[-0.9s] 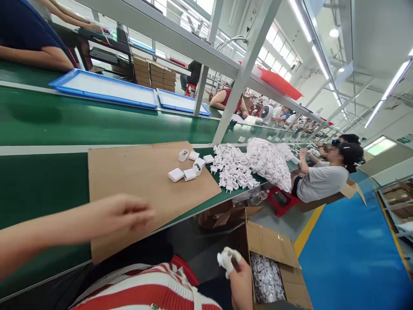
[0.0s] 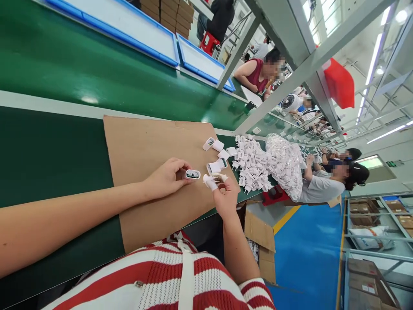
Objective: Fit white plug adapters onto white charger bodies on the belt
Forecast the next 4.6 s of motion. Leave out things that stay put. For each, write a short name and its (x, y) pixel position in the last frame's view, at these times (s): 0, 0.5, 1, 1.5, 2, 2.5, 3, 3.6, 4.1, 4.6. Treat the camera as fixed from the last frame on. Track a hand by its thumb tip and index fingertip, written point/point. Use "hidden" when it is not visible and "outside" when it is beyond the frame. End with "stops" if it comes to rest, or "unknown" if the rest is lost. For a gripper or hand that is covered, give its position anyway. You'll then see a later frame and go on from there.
white charger body: (192, 174) (184, 173) (179, 169) (172, 166) (171, 163) (167, 174) (190, 180) (180, 108) (30, 45) (30, 45)
white plug adapter: (208, 180) (193, 170) (191, 168) (183, 169) (182, 166) (182, 169) (189, 170) (174, 103) (146, 82) (146, 82)
white charger body: (208, 144) (208, 144) (208, 144) (208, 144) (208, 144) (208, 144) (208, 144) (208, 144) (208, 144) (186, 161)
white plug adapter: hidden hidden hidden hidden hidden hidden hidden hidden (236, 161) (212, 167)
left hand: (196, 180)/(190, 173) (193, 189)/(192, 166) (189, 181)/(190, 170) (189, 177)/(183, 177) (188, 176)/(181, 178) (188, 179)/(180, 178) (191, 177)/(189, 173) (174, 111)/(167, 104) (199, 139)/(214, 126) (193, 167)/(187, 158)
right hand: (207, 179)/(210, 174) (198, 171)/(200, 166) (202, 174)/(200, 166) (199, 176)/(187, 173) (197, 176)/(191, 179) (198, 176)/(189, 179) (196, 180)/(200, 166) (235, 172)/(233, 167) (237, 164)/(236, 159) (208, 166)/(210, 160)

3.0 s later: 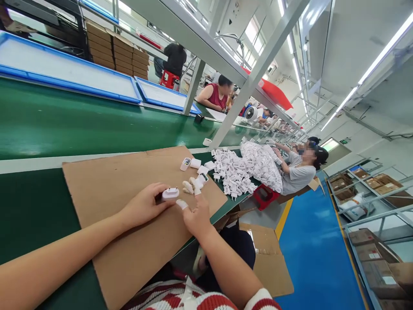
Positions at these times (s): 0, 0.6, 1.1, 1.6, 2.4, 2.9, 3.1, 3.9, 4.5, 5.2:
white charger body: (170, 195) (150, 137) (2, 115) stops
white plug adapter: (170, 191) (143, 135) (111, 123) stops
white charger body: (185, 164) (185, 164) (185, 164) (167, 186) (160, 185) (158, 185) (157, 185) (76, 165) outside outside
white plug adapter: hidden hidden (218, 166) (193, 177) (153, 178) (155, 179) (155, 179) (62, 155) outside outside
white charger body: (207, 142) (207, 142) (207, 142) (207, 142) (207, 142) (207, 142) (207, 142) (207, 142) (150, 141) (153, 193)
white plug adapter: hidden hidden hidden hidden hidden hidden hidden hidden (219, 165) (165, 185)
left hand: (176, 199)/(173, 196) (145, 142)/(136, 138) (176, 161)/(188, 146) (175, 189)/(168, 182) (171, 188)/(160, 192) stops
right hand: (181, 201)/(182, 186) (219, 182)/(217, 179) (218, 174)/(216, 170) (189, 183)/(190, 178) (178, 184)/(164, 179) (176, 185)/(167, 189) (174, 186)/(169, 188) (223, 174)/(219, 172) (218, 172)/(221, 164) (177, 191)/(178, 183)

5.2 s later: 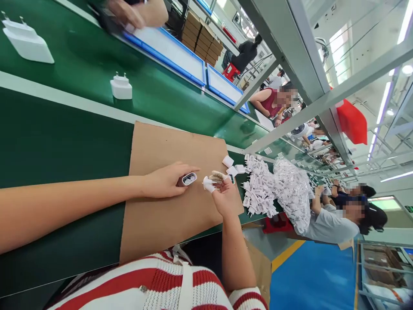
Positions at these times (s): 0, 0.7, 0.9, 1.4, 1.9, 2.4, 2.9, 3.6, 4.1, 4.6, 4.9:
white charger body: (189, 179) (178, 174) (176, 174) (203, 163) (188, 141) (167, 110) stops
white plug adapter: (208, 183) (182, 173) (180, 172) (205, 158) (190, 135) (167, 102) (167, 102) (167, 102) (167, 102) hidden hidden
white charger body: (220, 183) (220, 183) (220, 183) (220, 183) (220, 183) (223, 184) (203, 185) (203, 185) (200, 184) stops
white plug adapter: hidden hidden hidden hidden (258, 187) (250, 201) (228, 201) (215, 181) (202, 179) (205, 176) (201, 179)
left hand: (192, 188)/(197, 173) (192, 184)/(186, 184) (191, 184)/(183, 184) (195, 165)/(191, 157) (201, 116)/(187, 128) (219, 190)/(221, 184) (207, 191)/(199, 185) (204, 192)/(201, 188) (203, 191)/(196, 189) (203, 192)/(199, 191) (202, 192)/(195, 191)
right hand: (205, 184)/(208, 176) (200, 181)/(189, 174) (200, 182)/(190, 181) (228, 185)/(229, 176) (249, 185)/(248, 180) (241, 195)/(239, 192) (222, 200)/(220, 192) (215, 183)/(217, 179) (214, 189)/(204, 182) (211, 185)/(208, 178) (211, 191)/(203, 187)

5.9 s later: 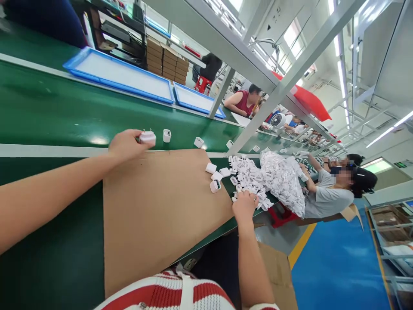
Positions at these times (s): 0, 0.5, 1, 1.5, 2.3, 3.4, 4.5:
white charger body: (147, 139) (116, 131) (116, 131) (116, 131) (116, 131) (116, 131) hidden
white plug adapter: (147, 134) (115, 124) (115, 124) (115, 124) (115, 124) (115, 124) hidden
white charger body: (166, 135) (157, 133) (168, 150) (176, 199) (175, 200) (178, 200) (133, 136)
white plug adapter: hidden (234, 193) (213, 202) (197, 198) (186, 198) (186, 197) (133, 129)
white charger body: (199, 142) (199, 142) (199, 142) (199, 142) (199, 142) (199, 142) (97, 130)
left hand: (154, 143)/(148, 142) (158, 139)/(155, 118) (176, 152)/(168, 149) (183, 209)/(183, 203) (181, 207)/(176, 207) (183, 207)/(176, 207) (110, 133)/(96, 119)
right hand: (239, 199)/(234, 195) (230, 195)/(233, 191) (210, 207)/(217, 194) (199, 202)/(194, 192) (190, 201)/(180, 202) (186, 200)/(179, 194) (237, 190)/(236, 186)

